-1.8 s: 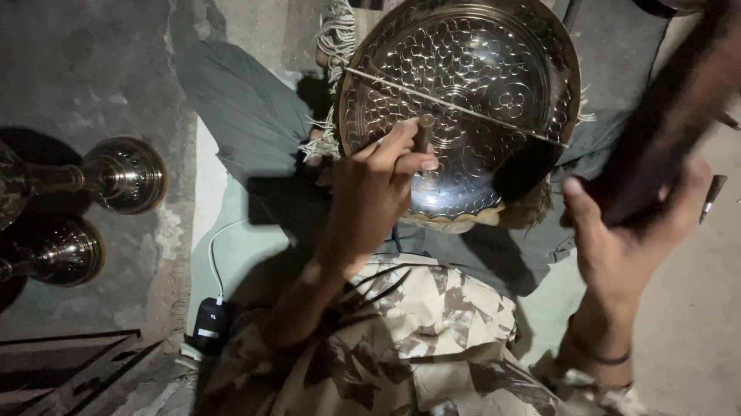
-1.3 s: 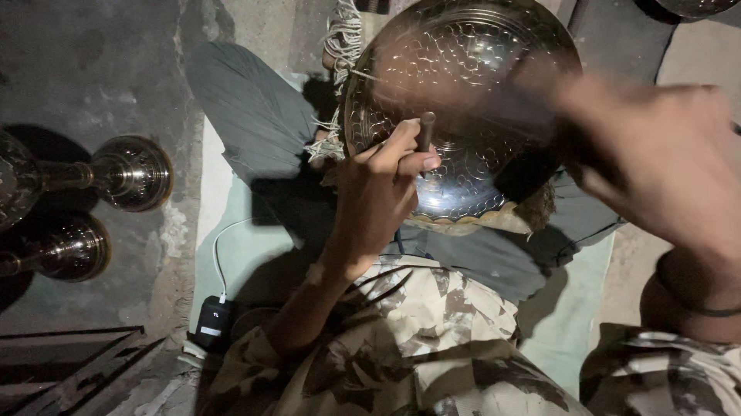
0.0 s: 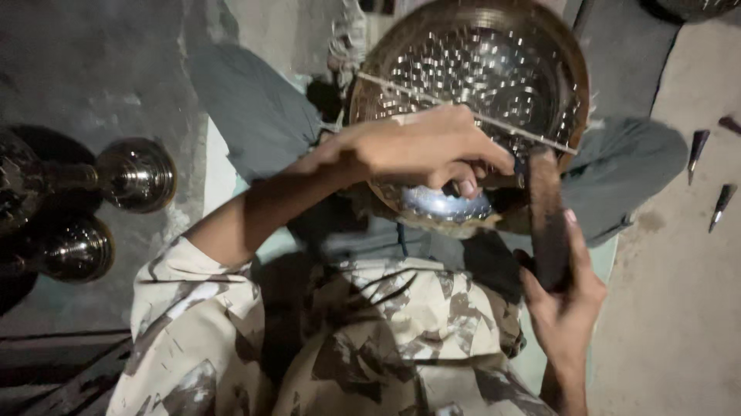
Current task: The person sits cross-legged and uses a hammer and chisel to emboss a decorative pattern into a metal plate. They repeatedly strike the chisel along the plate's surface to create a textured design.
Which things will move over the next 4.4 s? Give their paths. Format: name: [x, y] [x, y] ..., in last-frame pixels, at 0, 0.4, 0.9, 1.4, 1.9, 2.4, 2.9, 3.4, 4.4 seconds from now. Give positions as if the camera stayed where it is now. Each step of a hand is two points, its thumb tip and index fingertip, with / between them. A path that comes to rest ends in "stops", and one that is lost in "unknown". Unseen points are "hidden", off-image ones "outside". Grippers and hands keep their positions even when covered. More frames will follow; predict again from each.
flat wooden striking stick: [548, 217] [572, 218] [540, 193] [568, 103] [482, 54] [514, 137] [577, 212] [611, 201] [534, 99]
metal engraving chisel: [496, 179] [501, 187] [475, 160] [426, 147] [431, 144] [455, 152] [492, 178] [500, 180] [430, 145]
left hand: [465, 176]/[497, 171] [457, 179]/[516, 173] [450, 158]/[500, 138] [428, 150]/[432, 140] [428, 151]/[437, 136] [454, 164]/[465, 145] [468, 180]/[494, 163] [476, 179]/[513, 165] [433, 159]/[432, 157]
right hand: [523, 267]/[573, 215] [535, 251]/[599, 207] [548, 253]/[577, 189] [559, 172]/[596, 107] [549, 136]/[514, 55] [564, 196]/[552, 106] [555, 247]/[610, 193] [559, 239]/[623, 192] [528, 161]/[567, 73]

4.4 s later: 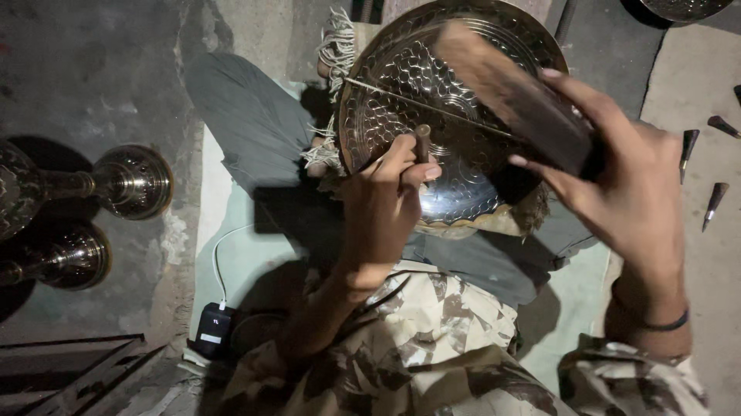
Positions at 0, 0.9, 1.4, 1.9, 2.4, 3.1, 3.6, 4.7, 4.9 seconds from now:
flat wooden striking stick: [521, 102] [422, 88] [426, 96] [514, 145] [617, 164] [549, 103] [522, 79] [463, 105] [480, 114]
metal engraving chisel: [421, 148] [415, 158] [421, 153] [471, 166] [497, 170] [476, 153] [460, 143] [434, 150] [446, 150]
left hand: [424, 161]/[423, 160] [421, 163]/[424, 172] [424, 162]/[428, 166] [458, 165]/[482, 150] [466, 170]/[512, 145] [455, 154]/[485, 138] [456, 159]/[453, 152] [437, 152]/[438, 156] [443, 157]/[450, 142]
right hand: [518, 162]/[551, 76] [519, 129]/[451, 45] [553, 109]/[456, 89] [556, 203]/[563, 119] [562, 216]/[619, 176] [566, 174]/[598, 73] [553, 158]/[523, 72] [538, 148]/[495, 63] [562, 155]/[512, 66]

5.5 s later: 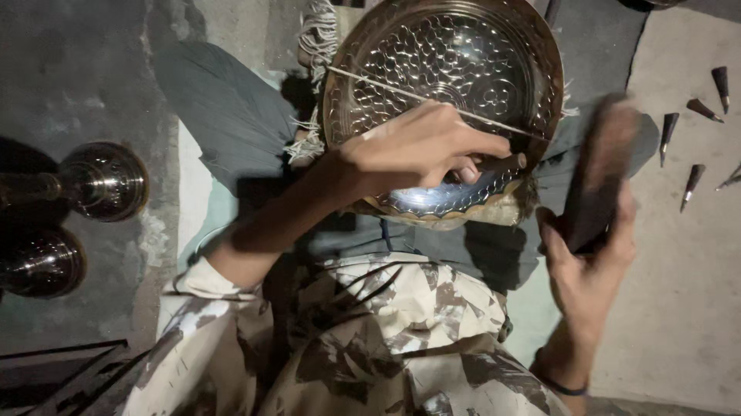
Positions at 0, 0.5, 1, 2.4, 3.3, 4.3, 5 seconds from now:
flat wooden striking stick: [600, 176] [541, 195] [534, 229] [517, 239] [517, 239] [517, 239] [554, 174]
metal engraving chisel: [498, 165] [488, 174] hidden [268, 12] [272, 15] [273, 14] [221, 76]
left hand: [466, 155]/[502, 142] [479, 164]/[507, 159] unknown
right hand: [541, 223]/[597, 174] [532, 233]/[591, 191] [505, 240]/[521, 215] [444, 324]/[436, 298] [417, 327]/[392, 292] [531, 223]/[539, 209] [536, 208]/[549, 192]

